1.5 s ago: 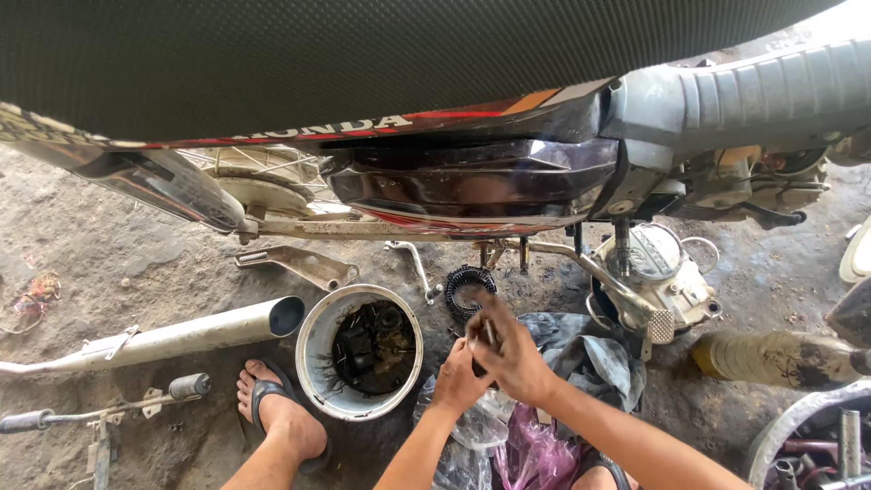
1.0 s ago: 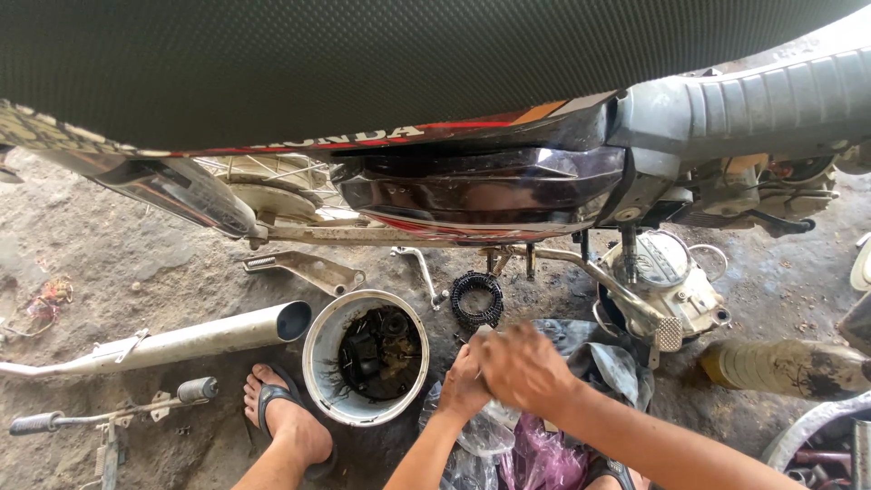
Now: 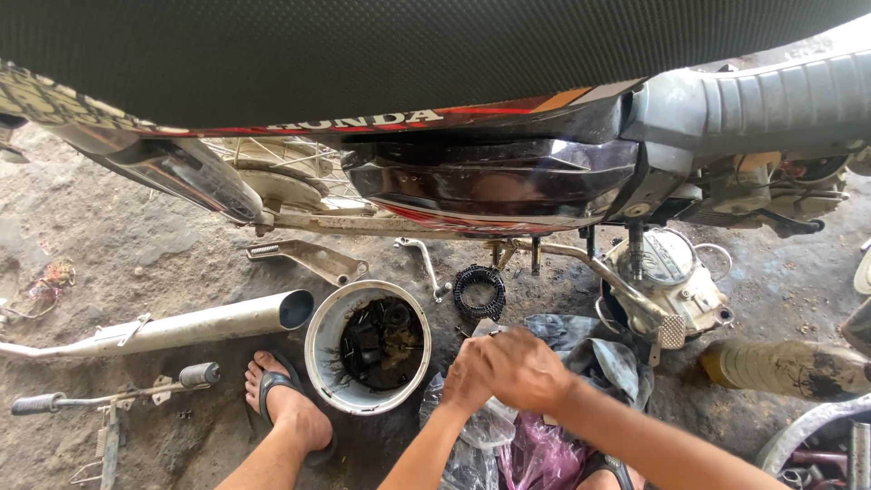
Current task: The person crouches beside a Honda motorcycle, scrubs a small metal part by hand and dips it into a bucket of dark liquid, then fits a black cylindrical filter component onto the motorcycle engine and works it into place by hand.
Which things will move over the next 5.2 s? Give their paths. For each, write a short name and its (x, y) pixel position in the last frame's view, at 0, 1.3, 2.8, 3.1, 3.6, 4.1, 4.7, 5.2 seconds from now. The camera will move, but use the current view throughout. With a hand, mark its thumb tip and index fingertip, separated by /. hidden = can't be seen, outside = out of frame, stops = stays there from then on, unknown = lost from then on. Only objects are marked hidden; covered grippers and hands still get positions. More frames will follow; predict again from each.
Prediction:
metal T-handle socket wrench: hidden (494, 360) hidden (483, 380) (493, 343) hidden hidden (485, 380)
left hand: (493, 361)/(490, 345) (503, 371)/(493, 342) (503, 373)/(496, 352) (501, 376)/(496, 349) (496, 365)/(487, 340) (504, 370)/(494, 342) (500, 370)/(499, 346) (494, 384)/(489, 351)
right hand: (487, 365)/(479, 348) (489, 437)/(465, 391) (491, 353)/(491, 326) (490, 398)/(458, 378) (491, 336)/(484, 310) (487, 368)/(492, 341) (483, 419)/(469, 382) (468, 369)/(481, 355)

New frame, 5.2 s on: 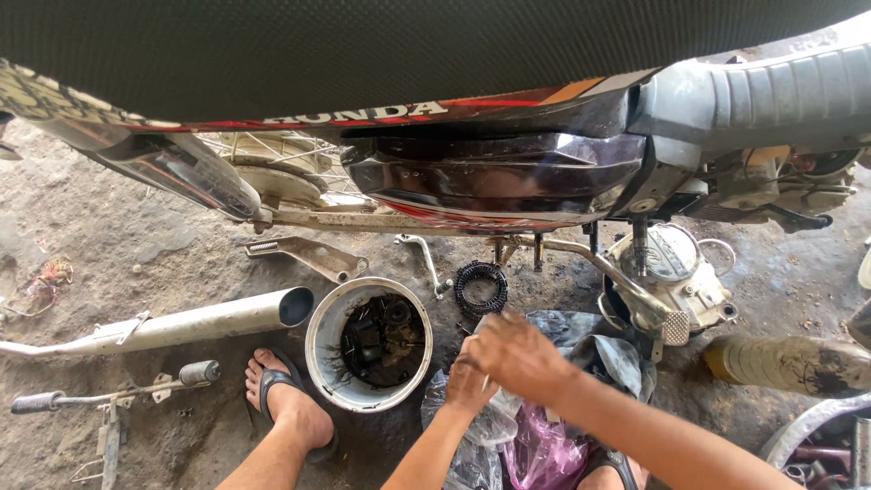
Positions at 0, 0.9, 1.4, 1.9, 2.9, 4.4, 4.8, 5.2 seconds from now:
metal T-handle socket wrench: (486, 374) (501, 341) (503, 338) stops
left hand: (495, 378)/(489, 346) (494, 347)/(493, 331) (500, 344)/(503, 328) (507, 351)/(510, 322) (501, 345)/(507, 323) (506, 354)/(507, 336) (498, 345)/(506, 336) (498, 347)/(505, 338)
right hand: (469, 363)/(482, 349) (486, 315)/(513, 318) (509, 384)/(489, 324) (505, 344)/(498, 332) stops

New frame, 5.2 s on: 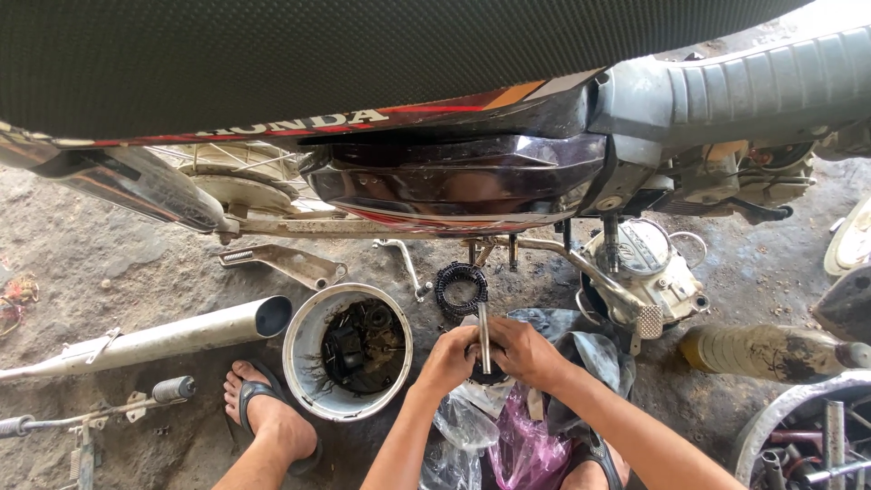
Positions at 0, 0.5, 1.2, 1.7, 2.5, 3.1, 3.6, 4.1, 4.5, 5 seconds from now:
metal T-handle socket wrench: (485, 338) (501, 337) (522, 363) (510, 358) (515, 355) (516, 357) (511, 357) (507, 355) (512, 362) (519, 365)
left hand: (477, 349)/(484, 340) (496, 374)/(500, 360) (504, 373)/(501, 356) (506, 377)/(512, 364) (487, 370)/(485, 338) (489, 390)/(483, 324) stops
right hand: (485, 351)/(477, 334) (503, 354)/(493, 339) (504, 378)/(509, 358) (525, 378)/(503, 352) (506, 371)/(494, 360) (510, 371)/(491, 360) (504, 367)/(494, 358) (503, 367)/(494, 350) (502, 376)/(500, 357) (503, 371)/(498, 360)

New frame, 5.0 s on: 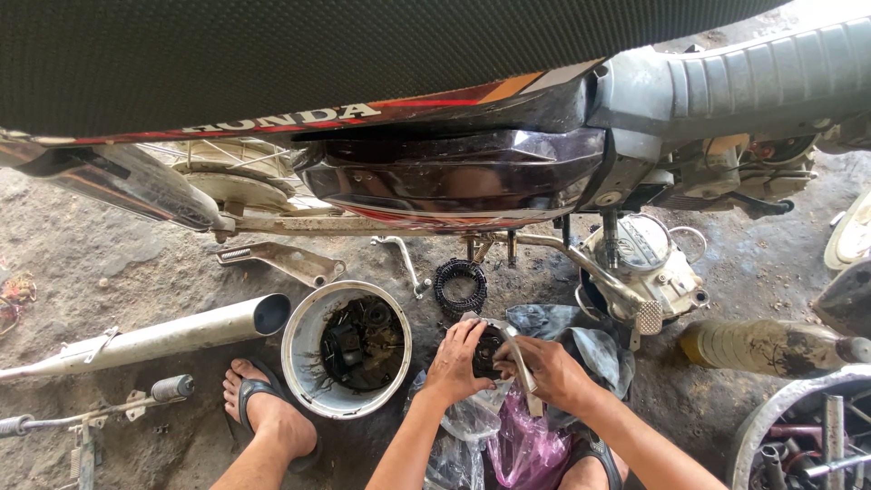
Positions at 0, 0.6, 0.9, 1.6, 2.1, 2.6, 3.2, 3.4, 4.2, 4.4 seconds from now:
metal T-handle socket wrench: (520, 363) (522, 350) (519, 339) (519, 337) (513, 327) (516, 315) (498, 338) (511, 318) (513, 310) (501, 325)
left hand: (492, 390)/(482, 322) (494, 377)/(495, 335) (497, 347)/(495, 333) (504, 384)/(489, 319) stops
right hand: (504, 370)/(499, 358) (507, 361)/(504, 348) (506, 347)/(503, 334) (503, 349)/(500, 331) (510, 311)/(528, 311) (496, 324)/(485, 301) (499, 370)/(486, 337) (501, 294)/(490, 283) (493, 302)/(486, 286) (482, 342)/(471, 312)

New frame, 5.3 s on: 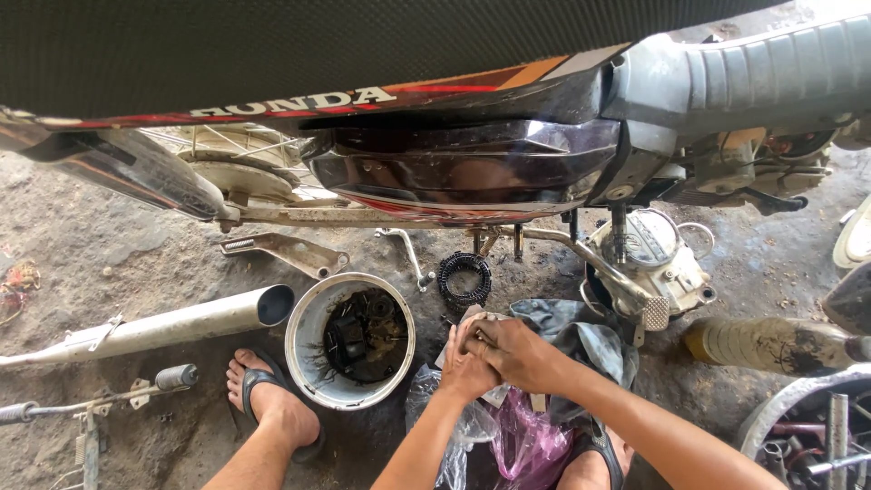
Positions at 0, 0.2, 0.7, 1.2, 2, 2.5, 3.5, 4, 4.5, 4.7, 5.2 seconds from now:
metal T-handle socket wrench: (483, 331) (492, 329) (480, 341) (479, 327) (486, 350) (535, 353) (522, 365) (529, 338) (512, 342) (537, 337) (498, 342)
left hand: (512, 372)/(494, 318) (495, 360)/(490, 321) (493, 373)/(485, 317) (499, 358)/(489, 337) (504, 359)/(502, 330) (508, 364)/(502, 349) (504, 382)/(488, 312) (503, 376)/(479, 313) stops
right hand: (470, 348)/(471, 343) (485, 333)/(485, 341) (466, 368)/(473, 362) (461, 324)/(459, 327) (471, 361)/(467, 357) (541, 328)/(508, 310) (527, 400)/(492, 365) (518, 343)/(505, 332) (496, 330)/(483, 344) (537, 299)/(530, 307) (492, 363)/(475, 354)

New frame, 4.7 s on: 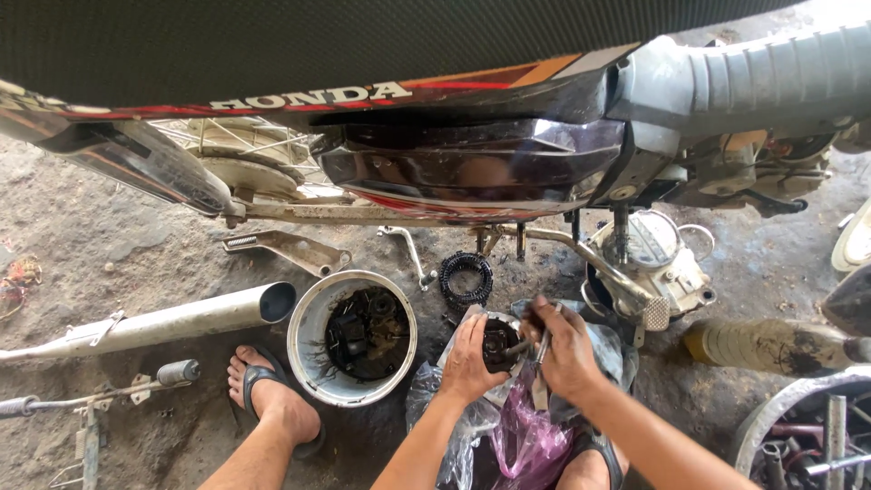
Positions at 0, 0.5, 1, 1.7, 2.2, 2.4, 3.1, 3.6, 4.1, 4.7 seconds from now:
metal T-handle socket wrench: (542, 339) (504, 344) (532, 318) (496, 322) (492, 311) (490, 328) (501, 325) (548, 322) (590, 320) (539, 407)
left hand: (506, 375)/(482, 314) (509, 372)/(488, 316) (495, 353)/(486, 324) (505, 371)/(481, 314) (506, 376)/(481, 316) (507, 378)/(484, 318) (506, 370)/(479, 317) (512, 372)/(479, 321) (509, 382)/(484, 315) (515, 377)/(486, 308)
right hand: (542, 301)/(535, 309) (498, 365)/(481, 355) (524, 313)/(510, 309) (488, 323)/(473, 301) (499, 311)/(496, 281) (484, 332)/(509, 333) (488, 320)/(476, 309) (479, 342)/(469, 313) (576, 319)/(564, 324) (550, 366)/(566, 366)

